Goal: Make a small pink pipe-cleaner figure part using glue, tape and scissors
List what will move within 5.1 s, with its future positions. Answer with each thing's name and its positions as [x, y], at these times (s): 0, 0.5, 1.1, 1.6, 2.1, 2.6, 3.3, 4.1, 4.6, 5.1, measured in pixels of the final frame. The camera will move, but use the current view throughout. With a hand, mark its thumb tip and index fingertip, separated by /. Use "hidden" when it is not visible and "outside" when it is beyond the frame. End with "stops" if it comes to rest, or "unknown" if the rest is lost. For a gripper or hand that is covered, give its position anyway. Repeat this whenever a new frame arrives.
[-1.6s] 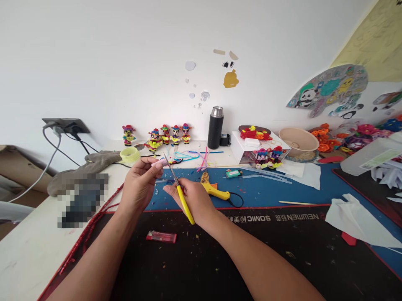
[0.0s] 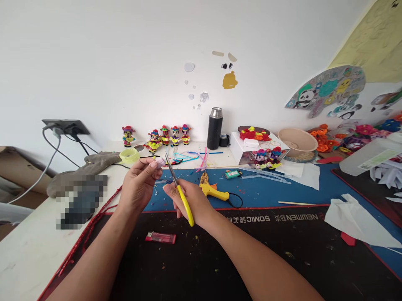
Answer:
right hand: [161, 187]/[169, 196] [159, 188]/[171, 198] [160, 186]/[174, 197] [163, 183]/[174, 195] [168, 178]/[169, 191] [162, 188]/[165, 189] [161, 186]/[170, 196] [160, 188]/[174, 197] [160, 189]/[175, 197] [166, 181]/[173, 193]

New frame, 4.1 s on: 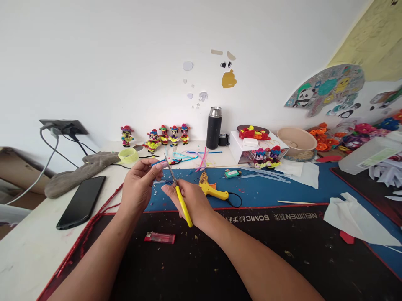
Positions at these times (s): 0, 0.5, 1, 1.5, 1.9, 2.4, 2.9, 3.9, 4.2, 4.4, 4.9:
scissors with yellow and red handles: [177, 187] [177, 186] [181, 183] [177, 183] [179, 184] [178, 185] [178, 184] [182, 181] [186, 178] stops
small pink and blue pipe-cleaner piece: [160, 165] [160, 164] [157, 162] [155, 161] [156, 162] [159, 164] [160, 163] [160, 164] [164, 168] [169, 169] [173, 173]
left hand: [163, 164]/[158, 162] [163, 164]/[158, 162] [157, 161]/[154, 160] [158, 163]/[152, 159] [158, 163]/[152, 159] [163, 165]/[157, 160] [163, 165]/[157, 161] [158, 161]/[158, 161] [162, 162]/[163, 166] [165, 164]/[168, 169] [170, 168]/[172, 172]
right hand: [158, 188]/[173, 197] [159, 189]/[174, 197] [165, 181]/[172, 193] [164, 184]/[166, 190] [164, 181]/[168, 192] [161, 185]/[171, 194] [160, 184]/[173, 195] [167, 177]/[171, 190] [172, 171]/[173, 183] [177, 166]/[174, 180] [179, 165]/[178, 184]

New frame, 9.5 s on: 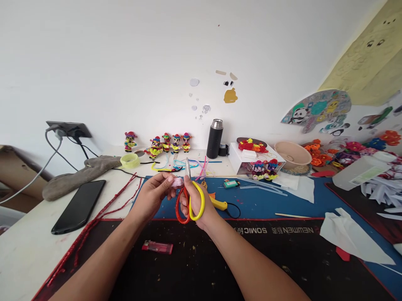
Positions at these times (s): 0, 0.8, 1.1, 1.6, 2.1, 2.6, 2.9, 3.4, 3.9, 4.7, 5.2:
left hand: [176, 177]/[175, 183] [176, 177]/[174, 183] [175, 176]/[173, 183] [175, 176]/[173, 183] [173, 177]/[172, 182] [174, 179]/[171, 173] [176, 181]/[172, 176] [177, 182]/[173, 177] [177, 182]/[173, 177] [178, 181]/[174, 175] [179, 183]/[177, 176]

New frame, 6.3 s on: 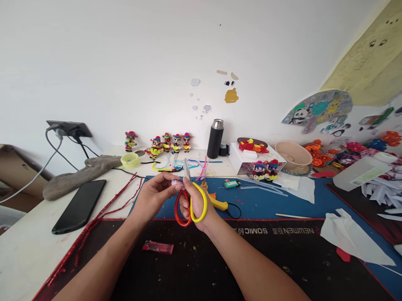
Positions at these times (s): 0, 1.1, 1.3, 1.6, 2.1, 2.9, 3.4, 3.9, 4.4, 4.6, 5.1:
small pink and blue pipe-cleaner piece: [177, 183] [177, 184] [177, 184] [177, 186] [176, 184] [176, 180] [175, 180] [177, 180] [172, 175] [170, 174] [165, 173]
left hand: [183, 186]/[178, 181] [176, 181]/[176, 183] [177, 181]/[177, 183] [177, 181]/[178, 183] [181, 185]/[180, 180] [176, 180]/[176, 177] [176, 180]/[177, 177] [180, 182]/[180, 177] [172, 173]/[174, 175] [172, 173]/[173, 174] [166, 169]/[165, 173]
right hand: [184, 173]/[178, 190] [181, 175]/[177, 193] [181, 176]/[177, 194] [181, 176]/[176, 194] [180, 176]/[180, 192] [184, 173]/[179, 189] [182, 175]/[179, 190] [183, 174]/[180, 190] [186, 172]/[178, 187] [190, 170]/[175, 184] [187, 174]/[167, 186]

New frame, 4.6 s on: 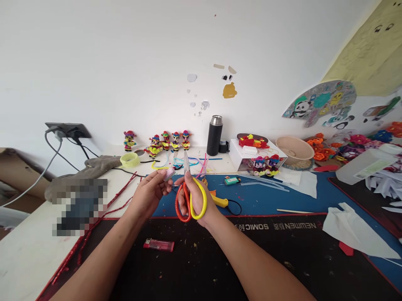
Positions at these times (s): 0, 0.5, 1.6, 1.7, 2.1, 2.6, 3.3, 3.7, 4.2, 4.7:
scissors with yellow and red handles: [189, 181] [183, 181] [177, 191] [177, 191] [176, 192] [176, 192] [179, 189] [181, 186] [186, 184] [188, 184]
small pink and blue pipe-cleaner piece: [168, 172] [163, 171] [161, 171] [161, 171] [159, 170] [159, 171] [158, 171] [157, 171] [168, 174] [173, 177]
left hand: [170, 171]/[172, 172] [164, 168]/[164, 171] [163, 166]/[158, 175] [162, 166]/[158, 176] [160, 165]/[155, 175] [160, 166]/[153, 176] [157, 165]/[154, 176] [157, 164]/[154, 175] [167, 171]/[168, 172] [171, 174]/[171, 176]
right hand: [188, 168]/[174, 182] [184, 171]/[166, 184] [161, 193]/[167, 199] unknown

